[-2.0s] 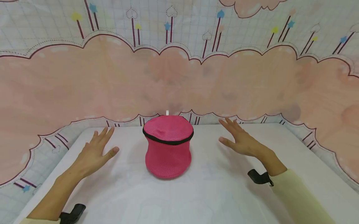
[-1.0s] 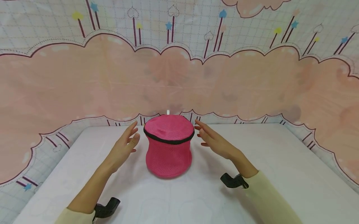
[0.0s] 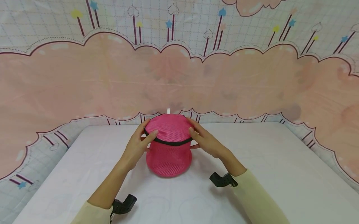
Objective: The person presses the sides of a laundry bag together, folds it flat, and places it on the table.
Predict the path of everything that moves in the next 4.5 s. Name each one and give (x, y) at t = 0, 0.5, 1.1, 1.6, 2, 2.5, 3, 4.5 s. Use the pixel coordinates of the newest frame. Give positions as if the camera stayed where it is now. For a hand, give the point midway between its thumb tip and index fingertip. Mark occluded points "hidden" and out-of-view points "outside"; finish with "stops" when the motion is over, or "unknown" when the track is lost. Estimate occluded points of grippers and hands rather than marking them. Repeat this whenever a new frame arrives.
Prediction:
left hand: (150, 125) (152, 125) (152, 125) (152, 126) (153, 127) (155, 129) (156, 131) (156, 133)
right hand: (183, 124) (179, 125) (178, 126) (178, 126) (178, 128) (178, 128) (177, 131) (177, 131)

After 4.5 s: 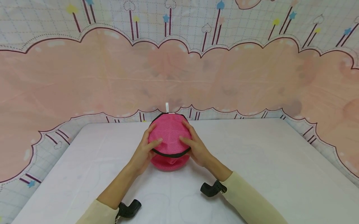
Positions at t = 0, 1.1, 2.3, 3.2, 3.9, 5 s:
left hand: (155, 131) (153, 129) (154, 131) (153, 136) (154, 140) (153, 138)
right hand: (177, 128) (176, 129) (176, 129) (176, 133) stops

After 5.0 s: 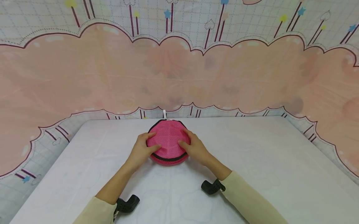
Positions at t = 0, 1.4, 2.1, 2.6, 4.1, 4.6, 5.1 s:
left hand: (154, 139) (152, 144) (164, 141) (164, 141) (162, 142) (159, 144) (160, 148)
right hand: (177, 135) (177, 140) (170, 138) (168, 137) unknown

